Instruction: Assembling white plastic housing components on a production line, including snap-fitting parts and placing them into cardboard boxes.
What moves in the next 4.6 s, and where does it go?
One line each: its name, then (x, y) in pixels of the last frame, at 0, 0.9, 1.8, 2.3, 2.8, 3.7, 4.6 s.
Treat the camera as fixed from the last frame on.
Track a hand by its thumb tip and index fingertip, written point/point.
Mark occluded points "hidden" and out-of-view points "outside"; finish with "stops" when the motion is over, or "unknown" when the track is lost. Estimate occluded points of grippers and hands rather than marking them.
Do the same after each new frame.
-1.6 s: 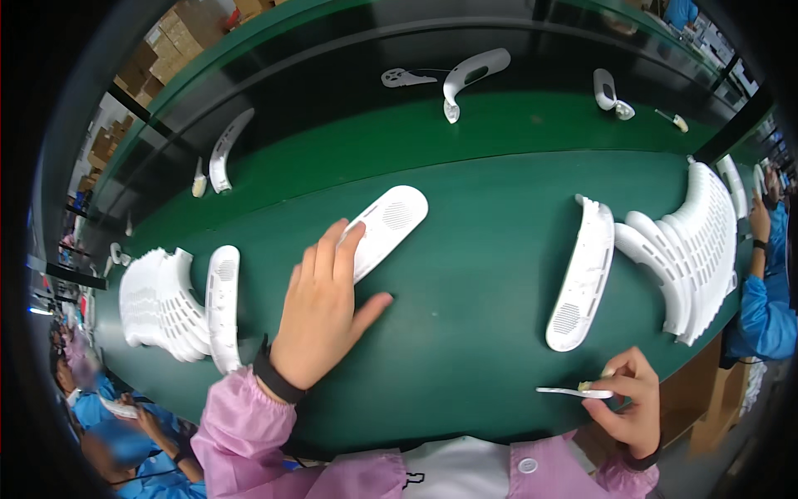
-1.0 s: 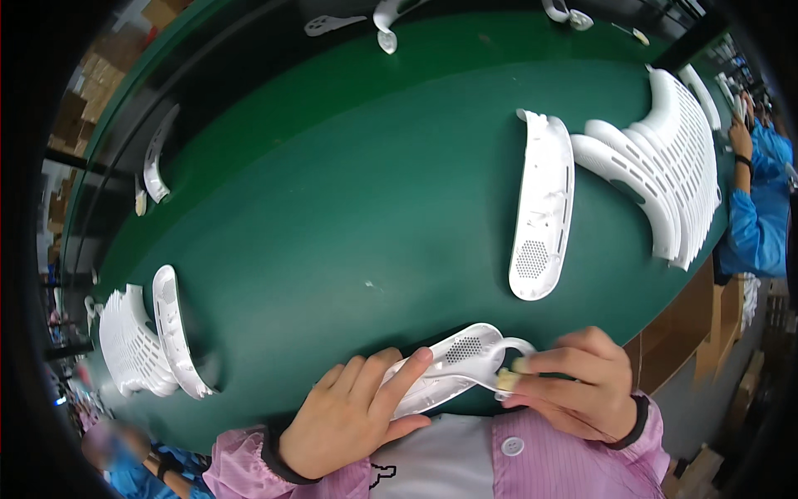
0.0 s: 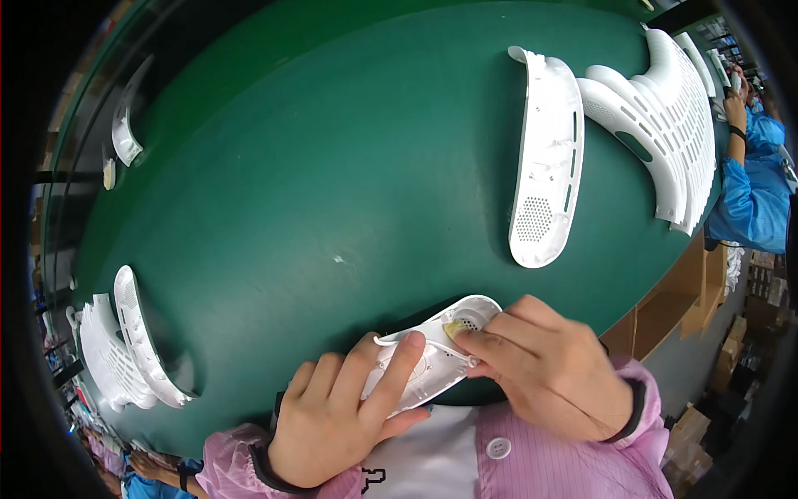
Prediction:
white curved housing with grille: (430, 356) (404, 348) hidden hidden hidden hidden hidden
white ring insert with tail: (446, 331) (430, 330) hidden hidden hidden hidden hidden
left hand: (425, 410)/(409, 343) (390, 388)/(391, 337) (352, 21)/outside (530, 340)/(591, 305) (516, 370)/(549, 332) (610, 310)/(618, 274) (167, 155)/(125, 72)
right hand: (484, 370)/(465, 330) (471, 363)/(467, 339) (673, 280)/(676, 287) (574, 211)/(581, 214) (558, 210)/(572, 219) (573, 202)/(574, 204) (725, 288)/(718, 269)

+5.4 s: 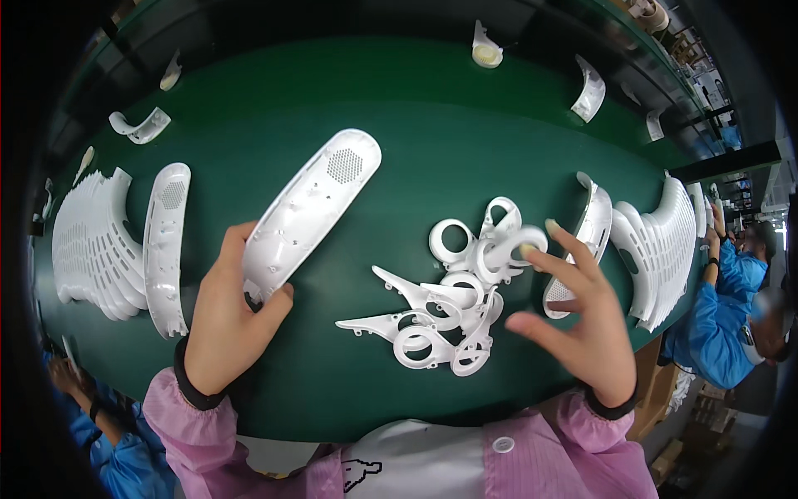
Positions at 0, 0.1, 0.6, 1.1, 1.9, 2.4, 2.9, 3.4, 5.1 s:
white curved housing with grille: (305, 215) (307, 209) (283, 187) (410, 413) (473, 386) (478, 381) (478, 380) (473, 382) hidden
white ring insert with tail: hidden hidden (461, 288) (542, 360) (521, 379) (510, 358) (505, 359) (496, 366) hidden
white curved housing with grille: (143, 128) (143, 128) (143, 128) (143, 128) (143, 128) (143, 128) (143, 128) (143, 128) (237, 77)
left hand: (282, 290)/(266, 226) (277, 287)/(262, 222) (257, 271)/(231, 203) (363, 450)/(366, 391) (436, 422)/(458, 348) (436, 426)/(464, 338) (443, 421)/(481, 350) (431, 419)/(474, 364) (248, 68)/(232, 65)
right hand: (512, 320)/(534, 252) (544, 306)/(555, 265) (473, 306)/(480, 299) (570, 354)/(575, 344) (537, 395)/(544, 374) (527, 390)/(531, 367) (512, 393)/(521, 364) (514, 396)/(520, 375) (595, 292)/(608, 276)

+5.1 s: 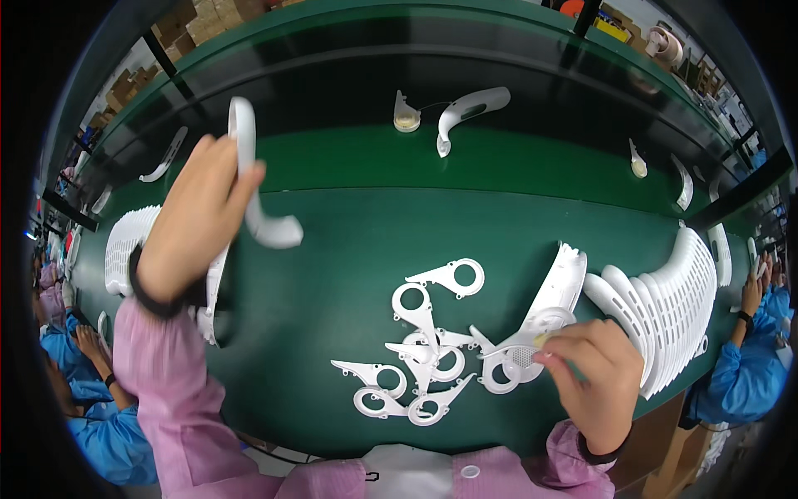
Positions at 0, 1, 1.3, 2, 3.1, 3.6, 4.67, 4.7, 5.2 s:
white curved housing with grille: (249, 181) (324, 441) (370, 409) (367, 418) (380, 435) (381, 439) (357, 423) (345, 406) (499, 149)
white ring insert with tail: (534, 334) (409, 342) (431, 393) (388, 393) (398, 396) (395, 395) (384, 393) (376, 378) hidden
left hand: (258, 173)/(248, 167) (304, 454)/(310, 430) (377, 438)/(374, 396) (343, 435)/(354, 363) (354, 438)/(370, 385) (357, 434)/(369, 394) (331, 439)/(355, 388) (315, 420)/(336, 366) (289, 93)/(270, 72)
right hand: (542, 358)/(551, 343) (422, 373)/(431, 368) (453, 411)/(457, 402) (418, 427)/(416, 402) (394, 421)/(403, 407) (393, 437)/(402, 410) (427, 429)/(432, 415) (432, 420)/(436, 405) (390, 318)/(370, 256)

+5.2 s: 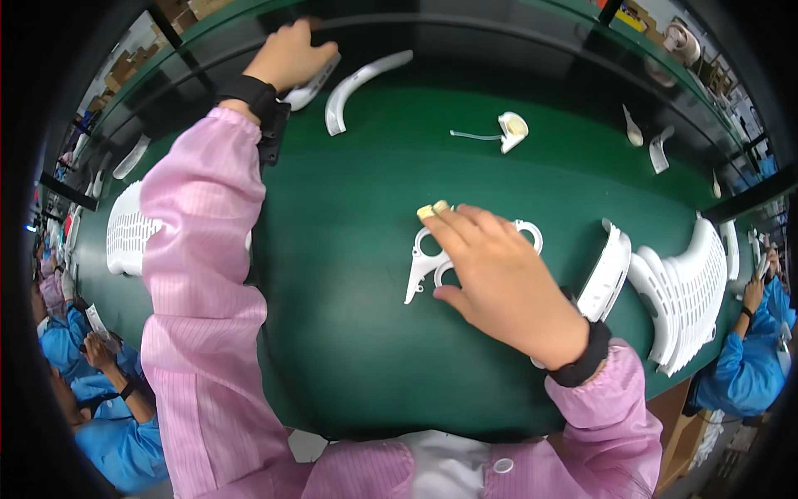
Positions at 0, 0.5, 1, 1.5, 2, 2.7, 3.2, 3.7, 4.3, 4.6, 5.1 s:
white curved housing with grille: (312, 85) (333, 77) (330, 246) (352, 322) (352, 322) (374, 343) (385, 368) (443, 385) (454, 396) stops
white ring insert with tail: (421, 259) (400, 345) (436, 434) (337, 424) (202, 390) hidden hidden hidden hidden hidden hidden
white ring insert with tail: (460, 292) (460, 292) (460, 292) (460, 292) (459, 286) (462, 373) (480, 386) (498, 414) (474, 384) (477, 380) (479, 373)
left hand: (330, 48)/(307, 27) (325, 110)/(309, 103) (261, 295)/(276, 260) (310, 432)/(304, 424) (183, 398)/(176, 402) (376, 370)/(353, 314) (379, 408)/(384, 344) (431, 415)/(451, 346) (424, 408)/(450, 347) (424, 406)/(456, 344) (429, 406)/(465, 352)
right hand: (446, 288)/(432, 221) (428, 341)/(405, 332) (462, 439)/(449, 423) (406, 430)/(387, 400) (458, 307)/(425, 264) (486, 384)/(469, 362) (498, 411)/(503, 371) (522, 424)/(529, 407) (489, 399)/(500, 383) (497, 401)/(506, 381) (491, 393)/(492, 368)

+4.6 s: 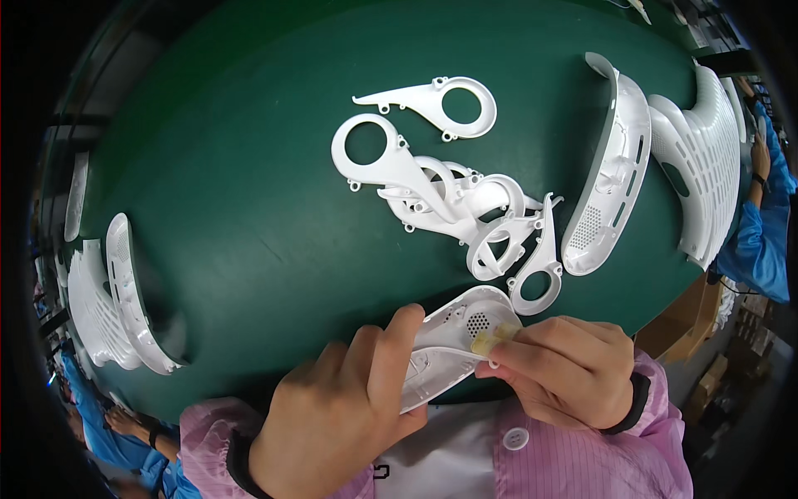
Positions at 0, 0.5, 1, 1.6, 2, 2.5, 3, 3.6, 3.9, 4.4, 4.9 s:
white curved housing with grille: (443, 349) (437, 347) (426, 349) (427, 353) (414, 342) outside outside outside outside outside hidden
white ring insert with tail: (461, 333) (461, 320) (453, 329) (449, 335) (442, 327) hidden hidden hidden hidden hidden hidden
white curved housing with grille: (132, 297) (132, 297) (132, 297) (132, 297) (132, 297) (132, 297) (122, 286) (430, 363) (421, 355) (446, 373) (438, 379)
white ring insert with tail: (539, 267) (539, 267) (539, 267) (539, 267) (539, 267) (530, 267) (474, 314) (530, 302) (558, 309) (498, 349) (463, 343)
left hand: (400, 391)/(404, 310) (405, 390)/(421, 321) (405, 397)/(426, 331) (398, 404)/(425, 338) (383, 397)/(402, 332) unknown
right hand: (495, 366)/(498, 346) (484, 354)/(473, 327) (468, 389)/(469, 337) (491, 366)/(478, 336) (544, 345)/(536, 326) (538, 319)/(555, 307) (523, 341)/(511, 334) (550, 335)/(548, 320) (584, 332)/(595, 316) (524, 376)/(530, 352) (494, 377)/(493, 355)

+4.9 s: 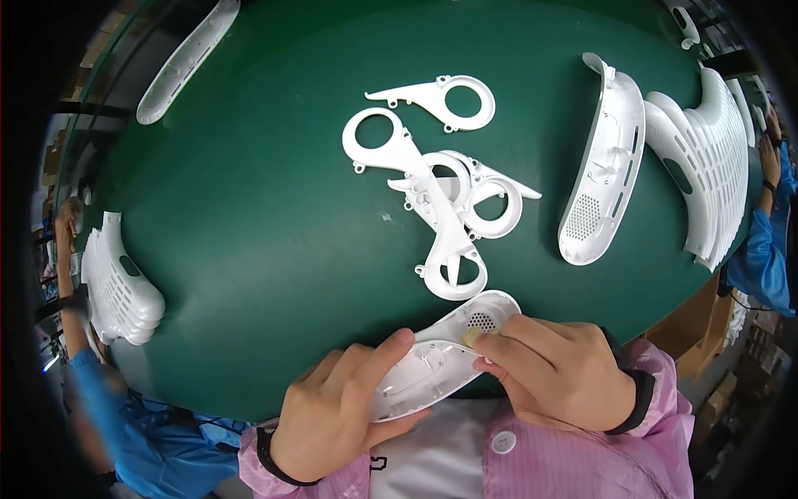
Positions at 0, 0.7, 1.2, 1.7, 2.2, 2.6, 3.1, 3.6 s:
left hand: (421, 410)/(405, 333) (417, 408)/(421, 357) (414, 407)/(398, 334) (410, 416)/(393, 352) (407, 409)/(408, 349) (404, 410)/(416, 353) (392, 407)/(403, 342) (406, 393)/(415, 330)
right hand: (490, 365)/(488, 340) (481, 392)/(489, 355) (509, 364)/(507, 339) (492, 363)/(500, 345) (483, 394)/(483, 346) (477, 387)/(490, 363) (507, 361)/(509, 347) (506, 359)/(483, 327)

